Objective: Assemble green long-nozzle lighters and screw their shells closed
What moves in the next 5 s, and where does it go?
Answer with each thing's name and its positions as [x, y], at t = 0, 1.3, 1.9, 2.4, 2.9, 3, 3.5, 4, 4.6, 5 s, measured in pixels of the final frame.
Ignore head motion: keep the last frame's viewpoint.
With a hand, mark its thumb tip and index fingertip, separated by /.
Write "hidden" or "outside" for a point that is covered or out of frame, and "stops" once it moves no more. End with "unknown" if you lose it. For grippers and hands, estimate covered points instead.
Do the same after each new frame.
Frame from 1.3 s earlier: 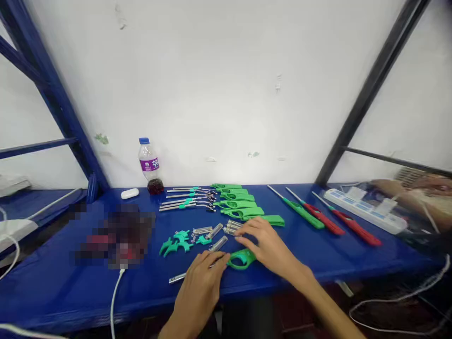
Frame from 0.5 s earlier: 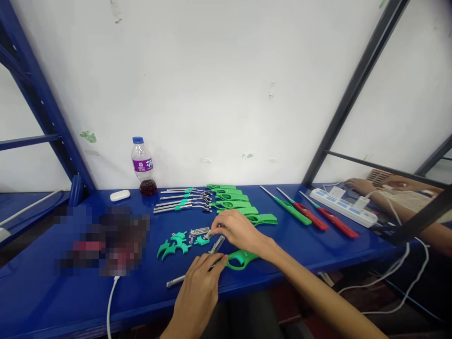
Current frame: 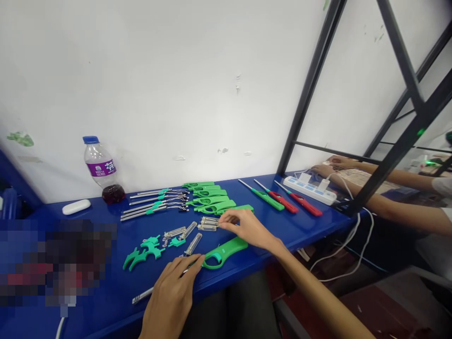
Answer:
green long-nozzle lighter: [215, 256] [199, 263] [207, 257] [211, 257] stops
left hand: [188, 271]/[206, 257] [191, 281]/[195, 259] [217, 257]/[227, 251] [219, 258]/[229, 252] [220, 258]/[230, 254] [221, 258]/[230, 253] stops
right hand: [219, 225]/[219, 227] [224, 229]/[225, 236] [231, 231]/[234, 242] [231, 239]/[234, 249] [232, 240]/[232, 249] [232, 240]/[233, 249] [231, 238]/[234, 249] [231, 238]/[237, 249] [229, 241]/[239, 251] [228, 241]/[241, 250]

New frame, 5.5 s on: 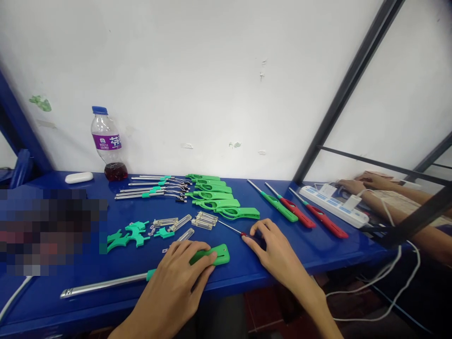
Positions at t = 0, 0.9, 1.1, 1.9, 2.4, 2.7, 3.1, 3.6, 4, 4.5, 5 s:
small screwdriver with red and blue handle: [243, 234] [247, 225] [246, 225] [236, 232] [233, 225] [232, 227] [234, 230] stops
right hand: [246, 235]/[251, 237] [247, 209]/[238, 205] [244, 210]/[236, 207] [230, 226]/[215, 209] [229, 222]/[223, 204] [235, 220]/[222, 200] [236, 223]/[226, 202] [234, 222]/[228, 207] [233, 226]/[226, 205] [231, 226]/[221, 210] [240, 223]/[226, 200]

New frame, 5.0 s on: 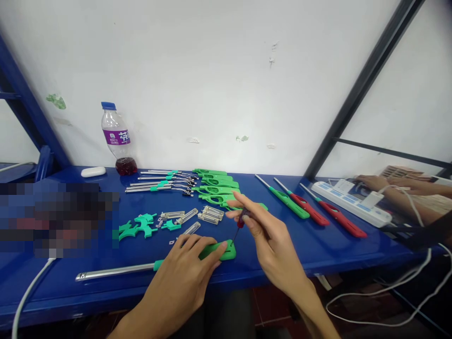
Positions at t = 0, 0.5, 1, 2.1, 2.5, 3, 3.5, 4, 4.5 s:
green long-nozzle lighter: [207, 250] [206, 251] [206, 251] [205, 253] [205, 255] [205, 252] [205, 253] [209, 260] [200, 244]
small screwdriver with red and blue handle: [240, 223] [240, 224] [240, 227] [237, 228] [239, 228] [257, 212] [240, 225] stops
left hand: [211, 258]/[230, 246] [212, 259]/[228, 246] [211, 259]/[230, 245] [210, 260]/[228, 246] [211, 262]/[229, 247] [207, 260]/[228, 245] [206, 259]/[229, 245] [204, 261]/[226, 230] [150, 245]/[184, 232]
right hand: [246, 218]/[232, 194] [244, 217]/[235, 195] [245, 222]/[230, 201] [238, 220]/[227, 224] [241, 219]/[231, 224] [264, 206]/[260, 204] [242, 225]/[242, 225] [221, 274]/[218, 249] [258, 259]/[256, 238]

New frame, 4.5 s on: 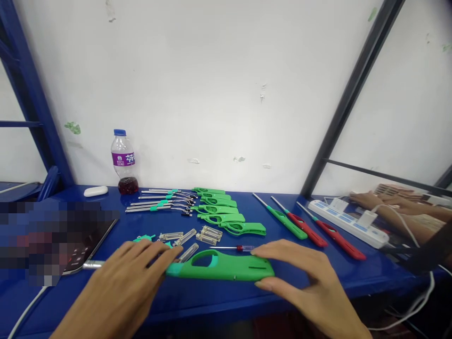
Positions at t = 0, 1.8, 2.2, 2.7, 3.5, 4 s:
green long-nozzle lighter: [201, 266] [274, 216] [275, 228] [268, 218] stops
green lighter shell base half: [244, 230] [244, 230] [244, 230] [241, 230] [254, 239] [252, 241]
green lighter shell cover half: [244, 227] [244, 227] [244, 227] [241, 227] [252, 232] [251, 237]
left hand: [152, 268]/[185, 254] [168, 249]/[177, 252] [192, 256]/[198, 258] [193, 260]/[201, 268] [163, 210]/[160, 205] [158, 210]/[159, 201]
right hand: [257, 283]/[255, 260] [271, 230]/[273, 219] [277, 237]/[272, 236] [249, 234]/[247, 220] [252, 233]/[251, 230] [252, 243]/[251, 235]

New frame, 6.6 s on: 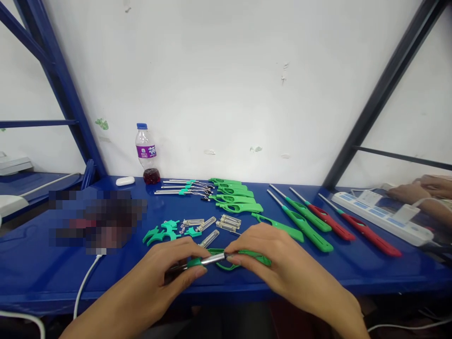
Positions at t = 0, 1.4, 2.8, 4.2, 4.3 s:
metal nozzle tube with teal collar and wires: [196, 263] [199, 265] [194, 252] [198, 257] [199, 257]
left hand: [206, 266]/[213, 255] [214, 269]/[217, 263] [199, 253]/[205, 254] [194, 254]/[198, 266] [195, 255]/[203, 262]
right hand: [230, 262]/[224, 260] [243, 257]/[232, 263] [232, 248]/[215, 262] [225, 250]/[216, 264] [226, 250]/[218, 263]

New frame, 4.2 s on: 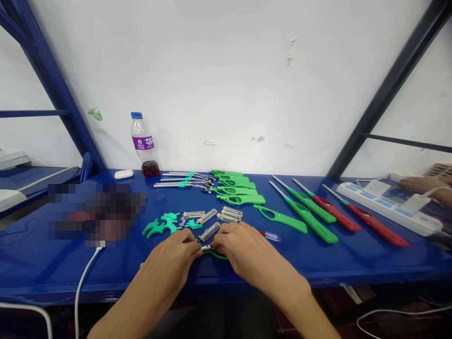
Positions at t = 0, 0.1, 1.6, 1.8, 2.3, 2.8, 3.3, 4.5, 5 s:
green lighter shell base half: [219, 254] [219, 254] [235, 249] [235, 249] [235, 249] [235, 250] stops
left hand: [195, 246]/[199, 258] [196, 247]/[204, 254] [197, 245]/[206, 253] [196, 245]/[206, 254] [196, 245]/[206, 253] [197, 245]/[206, 251] [200, 249]/[213, 240] [212, 244]/[220, 246] [206, 245]/[216, 253]
right hand: [226, 243]/[217, 256] [228, 243]/[219, 255] [243, 234]/[240, 242] [242, 230]/[233, 233] [240, 235]/[239, 242] [240, 245]/[242, 254] [243, 258]/[242, 257] [246, 255]/[242, 261] [246, 256]/[244, 261]

